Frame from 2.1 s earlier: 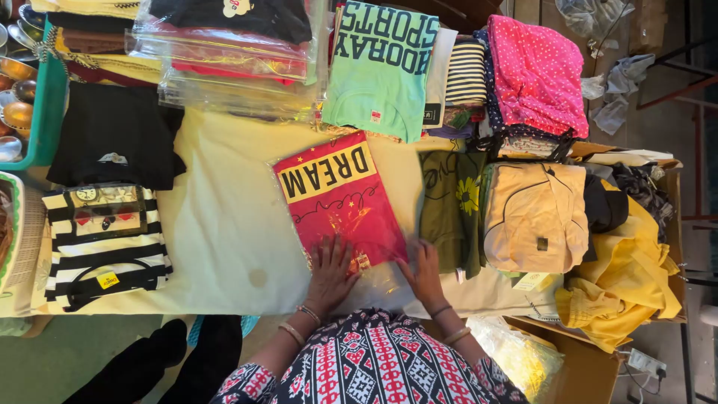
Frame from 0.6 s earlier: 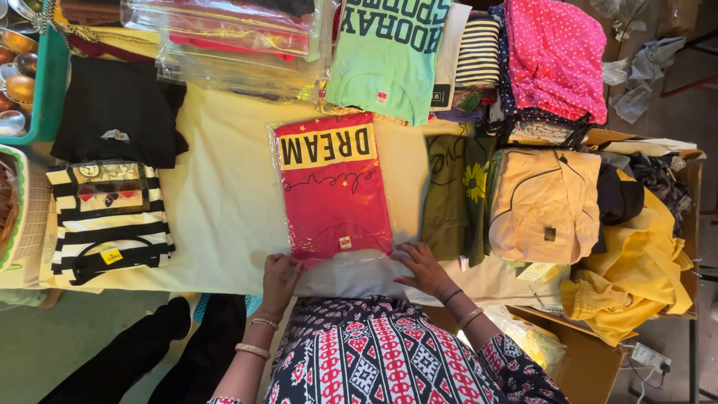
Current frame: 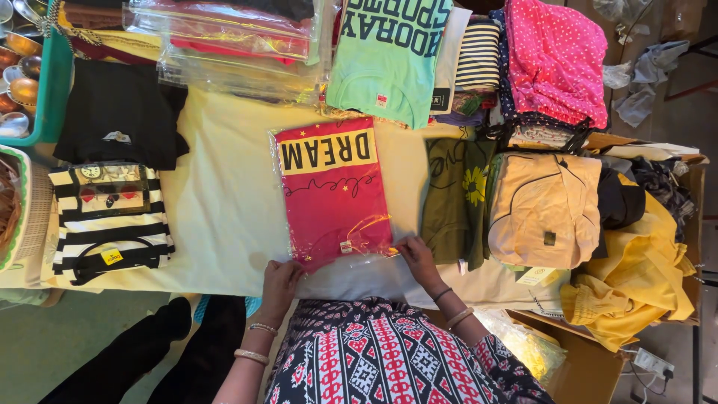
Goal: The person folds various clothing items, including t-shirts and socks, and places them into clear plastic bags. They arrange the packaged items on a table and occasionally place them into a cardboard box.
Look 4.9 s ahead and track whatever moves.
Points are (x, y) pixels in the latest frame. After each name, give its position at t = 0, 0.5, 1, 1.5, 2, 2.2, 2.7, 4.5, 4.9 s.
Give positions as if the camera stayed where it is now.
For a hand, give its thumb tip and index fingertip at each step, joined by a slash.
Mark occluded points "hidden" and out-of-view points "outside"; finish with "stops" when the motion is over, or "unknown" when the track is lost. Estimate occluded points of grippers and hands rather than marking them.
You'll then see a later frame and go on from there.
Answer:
pink DREAM t-shirt in plastic bag: (333, 193) (332, 195) (330, 193) (328, 196) (312, 200) (311, 202) (290, 206) (284, 208) (255, 209)
black GUCCI t-shirt in plastic bag: (241, 6) (241, 6) (241, 6) (241, 6) (241, 6) (241, 6) (241, 6) outside (366, 154)
orange printed t-shirt in plastic bag: hidden hidden hidden outside outside outside outside hidden (380, 101)
left hand: (302, 272)/(300, 268) (348, 264)/(350, 240) (342, 255)/(332, 228) (316, 249)/(289, 219) (284, 270)/(291, 254) (294, 257)/(297, 248) (261, 253)/(258, 242) (249, 259)/(236, 238) (220, 254)/(209, 236)
right hand: (398, 249)/(399, 247) (393, 251)/(399, 248) (364, 244)/(373, 217) (362, 242)/(383, 210) (341, 245)/(350, 221) (339, 252)/(341, 230) (347, 13)/(346, 5) outside (410, 164)/(425, 134)

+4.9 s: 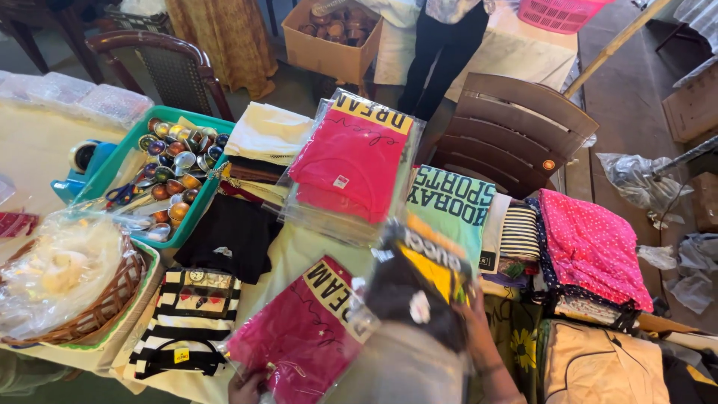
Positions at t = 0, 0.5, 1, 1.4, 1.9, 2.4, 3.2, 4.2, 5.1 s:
pink DREAM t-shirt in plastic bag: (305, 331) (298, 337) (351, 285) (352, 148) (343, 160) (353, 163) (358, 160) stops
black GUCCI t-shirt in plastic bag: (417, 290) (409, 332) (401, 340) stops
orange printed t-shirt in plastic bag: (438, 247) (462, 317) (443, 377) stops
left hand: (264, 373)/(259, 351) (268, 363)/(277, 351) (287, 317)/(281, 313) (318, 184)/(308, 163) (297, 183)/(262, 178) (307, 175)/(289, 176) (284, 213)/(296, 190) (286, 184)/(294, 193) (297, 185)/(303, 182)
right hand: (456, 304)/(469, 279) (427, 350)/(450, 323) (440, 295)/(420, 277) (442, 120)/(463, 101) (404, 150)/(415, 130) (392, 170)/(411, 152) (396, 254)/(386, 223) (401, 240)/(398, 222) (355, 229)/(355, 206)

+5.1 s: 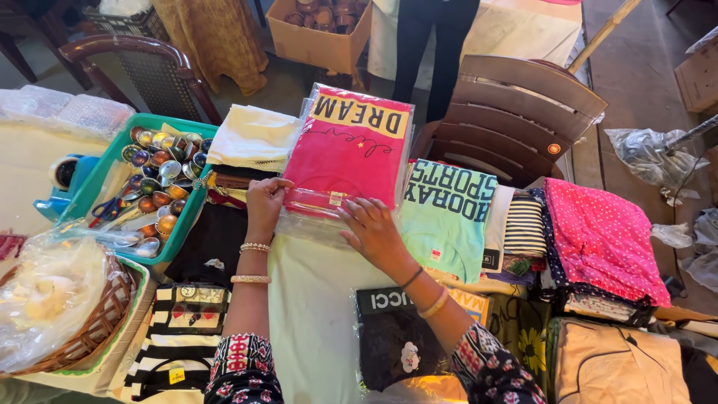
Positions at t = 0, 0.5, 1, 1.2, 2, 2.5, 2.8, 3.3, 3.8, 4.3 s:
pink DREAM t-shirt in plastic bag: (350, 153) (341, 148) (342, 147) (343, 145) (348, 147) (349, 146) (352, 143) (391, 149) stops
black GUCCI t-shirt in plastic bag: (402, 339) (402, 339) (402, 339) (402, 339) (402, 339) (402, 339) (402, 339) (402, 339) (408, 330) (433, 334)
orange printed t-shirt in plastic bag: (443, 376) (443, 376) (443, 376) (443, 376) (443, 376) (443, 376) (443, 376) (443, 376) (443, 376) (485, 326)
left hand: (284, 189)/(291, 185) (308, 245)/(292, 214) (308, 198)/(307, 191) (312, 208)/(313, 200) (334, 205)/(323, 194) (270, 194)/(269, 183) (287, 190)/(267, 177) (245, 224)/(249, 214) (381, 333)/(368, 314) (408, 335)/(388, 310)
right hand: (343, 233)/(341, 210) (356, 203)/(352, 197) (361, 198)/(355, 192) (360, 197)/(356, 191) (360, 219)/(349, 206) (352, 226)/(342, 208) (361, 234)/(359, 207) (437, 262)/(438, 253) (439, 346)/(456, 330) (461, 359)/(489, 346)

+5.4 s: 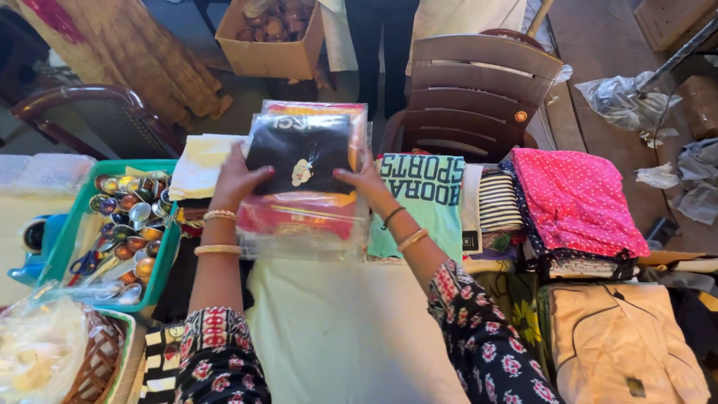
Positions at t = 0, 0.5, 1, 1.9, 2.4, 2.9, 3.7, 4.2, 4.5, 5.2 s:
orange printed t-shirt in plastic bag: (342, 180) (347, 169) (358, 184) stops
olive green t-shirt with yellow flower: (510, 314) (510, 314) (510, 314) (514, 330) (523, 367) (478, 364) (450, 243) (424, 213) stops
left hand: (272, 166)/(243, 138) (290, 179)/(265, 153) (362, 315)/(330, 286) (477, 337)/(462, 317) (473, 348)/(461, 318) (451, 386)/(438, 338) (416, 267)/(411, 224) (398, 276)/(393, 246) (426, 362)/(428, 334) (490, 389)/(497, 360)
right hand: (335, 172)/(357, 144) (354, 180)/(367, 158) (439, 402)/(438, 373) outside outside (488, 378)/(507, 357) (472, 276)/(486, 248) (456, 293)/(464, 264) (483, 396)/(488, 371) outside

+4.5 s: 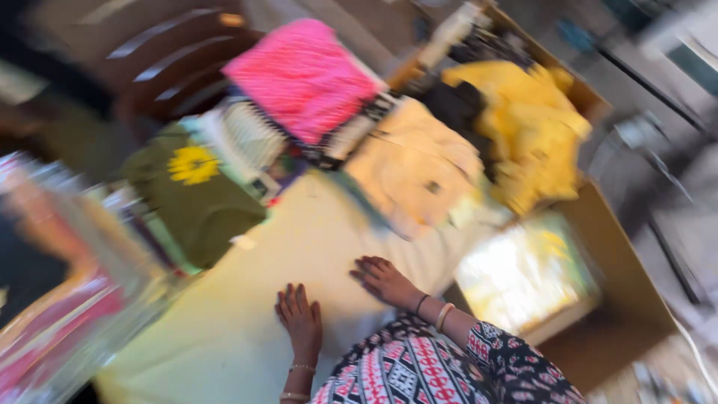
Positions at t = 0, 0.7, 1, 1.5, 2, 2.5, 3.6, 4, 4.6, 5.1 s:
clear plastic bag: hidden (498, 271) (495, 276) (514, 274) (545, 271) (470, 221) (281, 295) (272, 299) (277, 309) (291, 292)
left hand: (314, 302)/(298, 284) (371, 270)/(360, 247) (372, 269)/(361, 247) (375, 266)/(366, 245) (375, 265)/(365, 243) (381, 275)/(408, 260) (248, 329)/(253, 327) (234, 330)/(243, 329) (277, 344)/(251, 342) (289, 315)/(279, 307)
right hand: (364, 284)/(354, 265) (486, 313)/(493, 315) (482, 309)/(501, 322) (520, 319)/(521, 322) (587, 311)/(586, 307) (527, 258)/(517, 265) (336, 267)/(330, 260) (331, 282)/(314, 255) (348, 286)/(342, 269) (346, 275)/(346, 269)

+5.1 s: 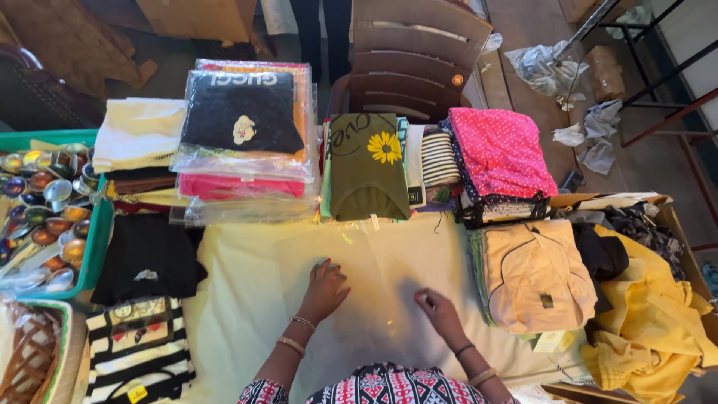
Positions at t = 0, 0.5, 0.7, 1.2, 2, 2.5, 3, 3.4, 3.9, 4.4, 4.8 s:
olive green t-shirt with yellow flower: (367, 166) (370, 166) (372, 171) (389, 159) (390, 164) (454, 277) (397, 278) (388, 287) (392, 282) (397, 283) (406, 287)
clear plastic bag: (365, 275) (367, 270) (367, 270) (367, 270) (282, 303) (321, 290) (329, 285) (320, 289) stops
left hand: (348, 291)/(345, 278) (360, 186)/(337, 170) (358, 183)/(332, 171) (382, 193)/(384, 177) (304, 287)/(276, 272) (355, 289)/(349, 261) (349, 265)/(362, 259) (362, 279)/(357, 281) (374, 275)/(386, 257) (388, 259)/(394, 258) (405, 258)/(400, 253)
right hand: (417, 300)/(418, 295) (393, 190)/(402, 170) (391, 190)/(409, 165) (377, 164)/(400, 144) (394, 171)/(406, 168) (478, 265)/(488, 264) (385, 293)/(388, 269) (409, 282)/(422, 263) (407, 297)/(418, 276) (412, 316)/(420, 287) (396, 329)/(396, 321)

